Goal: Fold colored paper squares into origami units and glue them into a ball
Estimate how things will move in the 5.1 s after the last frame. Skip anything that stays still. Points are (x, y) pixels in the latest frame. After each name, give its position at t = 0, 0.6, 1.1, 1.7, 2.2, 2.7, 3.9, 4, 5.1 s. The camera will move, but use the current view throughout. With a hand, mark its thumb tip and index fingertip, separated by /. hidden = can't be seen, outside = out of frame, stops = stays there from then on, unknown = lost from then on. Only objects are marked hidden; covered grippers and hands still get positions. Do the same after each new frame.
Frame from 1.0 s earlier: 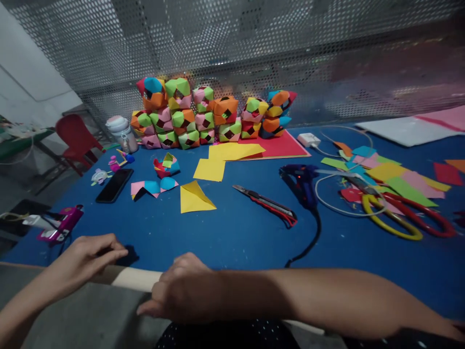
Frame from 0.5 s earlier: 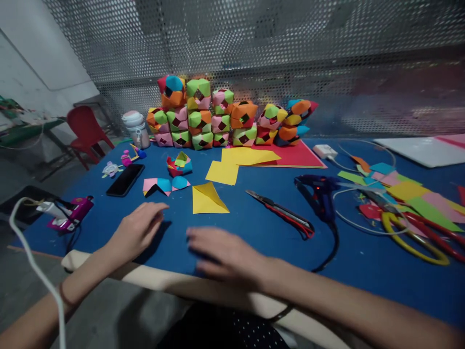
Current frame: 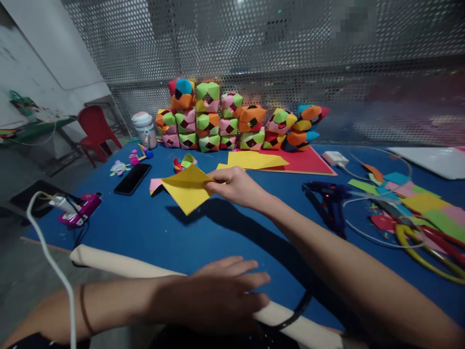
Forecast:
creased yellow paper square: (188, 188) (240, 186) (249, 182) (280, 189) (236, 196) (236, 209) (239, 215) (240, 215) (234, 228)
left hand: (259, 327)/(265, 300) (154, 232)/(149, 218) (255, 240)/(241, 206) (185, 247)/(194, 222) (218, 189)/(219, 182) (227, 199)/(223, 191) (229, 208)/(234, 198) (231, 208)/(234, 198) (221, 217)/(231, 218)
right hand: (211, 180)/(205, 184) (256, 187)/(262, 198) (268, 187)/(271, 198) (304, 191)/(307, 203) (251, 202)/(255, 213) (245, 202)/(240, 205) (247, 202)/(245, 205) (249, 201)/(246, 205) (243, 221)/(231, 215)

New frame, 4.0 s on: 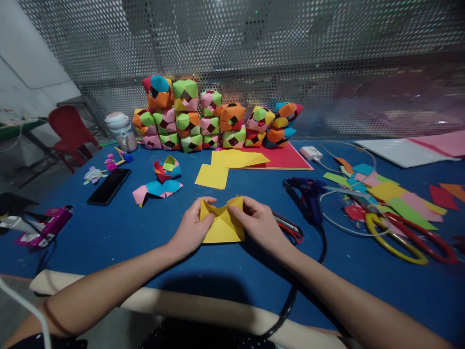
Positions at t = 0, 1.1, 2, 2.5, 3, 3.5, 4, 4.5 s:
creased yellow paper square: (222, 222) (218, 235) (214, 214) (222, 224) (226, 232) (227, 238) (225, 227) (220, 222)
left hand: (213, 215)/(216, 204) (205, 225)/(215, 224) (207, 205)/(203, 201) (205, 224)/(214, 208) (207, 228)/(219, 214) (206, 231)/(221, 218) (219, 218)/(218, 212) (215, 216)/(216, 207)
right hand: (231, 206)/(229, 210) (227, 226)/(215, 221) (229, 214)/(226, 192) (241, 221)/(229, 211) (237, 225)/(225, 219) (243, 226)/(233, 227) (235, 215)/(229, 202) (232, 213)/(229, 202)

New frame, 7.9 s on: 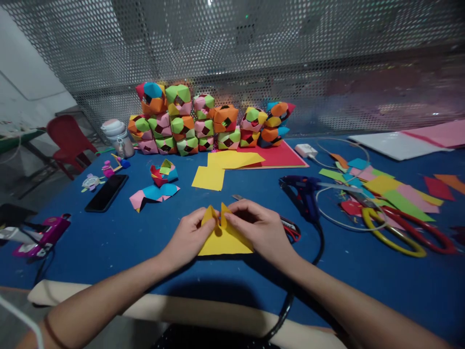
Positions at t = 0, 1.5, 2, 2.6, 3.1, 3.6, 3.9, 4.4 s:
left hand: (218, 219)/(221, 223) (214, 226)/(220, 233) (213, 230)/(224, 230) (222, 229)/(223, 231) (218, 216)/(227, 226) (217, 229)/(218, 236) (215, 233)/(223, 231) (213, 233)/(223, 230)
right hand: (227, 216)/(229, 218) (228, 224)/(219, 226) (231, 227)/(219, 229) (231, 231)/(217, 231) (230, 227)/(222, 230) (223, 228)/(221, 228) (229, 230)/(216, 231) (232, 233)/(215, 233)

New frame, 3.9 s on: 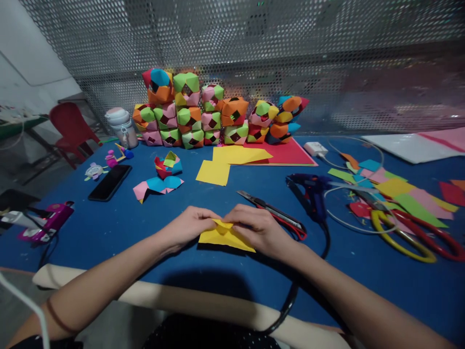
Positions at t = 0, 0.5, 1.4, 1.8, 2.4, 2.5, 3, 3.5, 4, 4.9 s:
creased yellow paper square: (224, 236) (223, 236) (225, 230) (226, 229) (222, 234) (221, 234) (217, 229) (220, 235) stops
left hand: (218, 227)/(227, 226) (217, 227)/(227, 224) (220, 221)/(228, 216) (222, 229)/(232, 216) (223, 227)/(229, 221) (220, 223)/(227, 226) (215, 217)/(219, 220) (223, 214)/(230, 220) (221, 218)/(225, 225) (218, 223)/(223, 227)
right hand: (233, 224)/(221, 226) (237, 228)/(219, 227) (231, 217)/(228, 222) (234, 216)/(230, 220) (229, 221)/(224, 224) (227, 223)/(222, 226) (226, 220)/(222, 215) (231, 215)/(225, 219) (229, 215)/(222, 217) (228, 219)/(225, 226)

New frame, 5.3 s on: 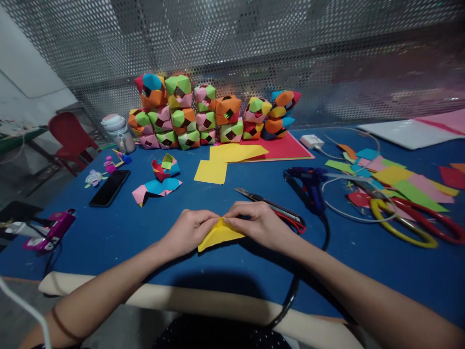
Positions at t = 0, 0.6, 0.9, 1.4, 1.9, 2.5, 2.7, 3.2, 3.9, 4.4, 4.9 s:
creased yellow paper square: (219, 234) (219, 219) (220, 221) (219, 226) (222, 228) (224, 238) (225, 244) (223, 231) (219, 217) (215, 216) (215, 219)
left hand: (218, 220)/(226, 224) (210, 213)/(205, 215) (211, 214)/(204, 216) (210, 215)/(205, 217) (215, 221)/(216, 216) (217, 221)/(218, 231) (217, 226)/(220, 235) (215, 216)/(216, 219) (211, 218)/(210, 214) (215, 216)/(211, 215) (218, 216)/(214, 215)
right hand: (227, 220)/(225, 227) (226, 211)/(227, 207) (229, 212)/(226, 213) (226, 216)/(223, 217) (227, 214)/(222, 216) (223, 217)/(216, 218) (222, 220)/(217, 223) (224, 216)/(220, 217) (225, 213)/(219, 214) (224, 213)/(225, 208) (230, 217)/(220, 216)

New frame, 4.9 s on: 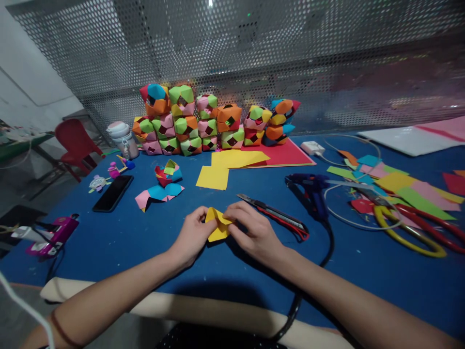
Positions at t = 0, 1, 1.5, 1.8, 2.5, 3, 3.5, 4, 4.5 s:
creased yellow paper square: (218, 225) (223, 228) (224, 233) (226, 234) (225, 214) (227, 211) (225, 210) (226, 210) (230, 210)
left hand: (220, 221)/(217, 220) (222, 221)/(223, 220) (220, 218)/(225, 222) (221, 219)/(226, 223) (225, 205)/(226, 210) (230, 206)/(225, 207) (228, 205)/(223, 207) (226, 204)/(225, 208) (229, 207)/(230, 203)
right hand: (233, 223)/(223, 221) (227, 217)/(225, 221) (228, 219)/(227, 226) (228, 219)/(226, 224) (233, 202)/(227, 199) (233, 205)/(232, 211) (231, 204)/(229, 202) (235, 205)/(237, 210) (236, 204)/(237, 209)

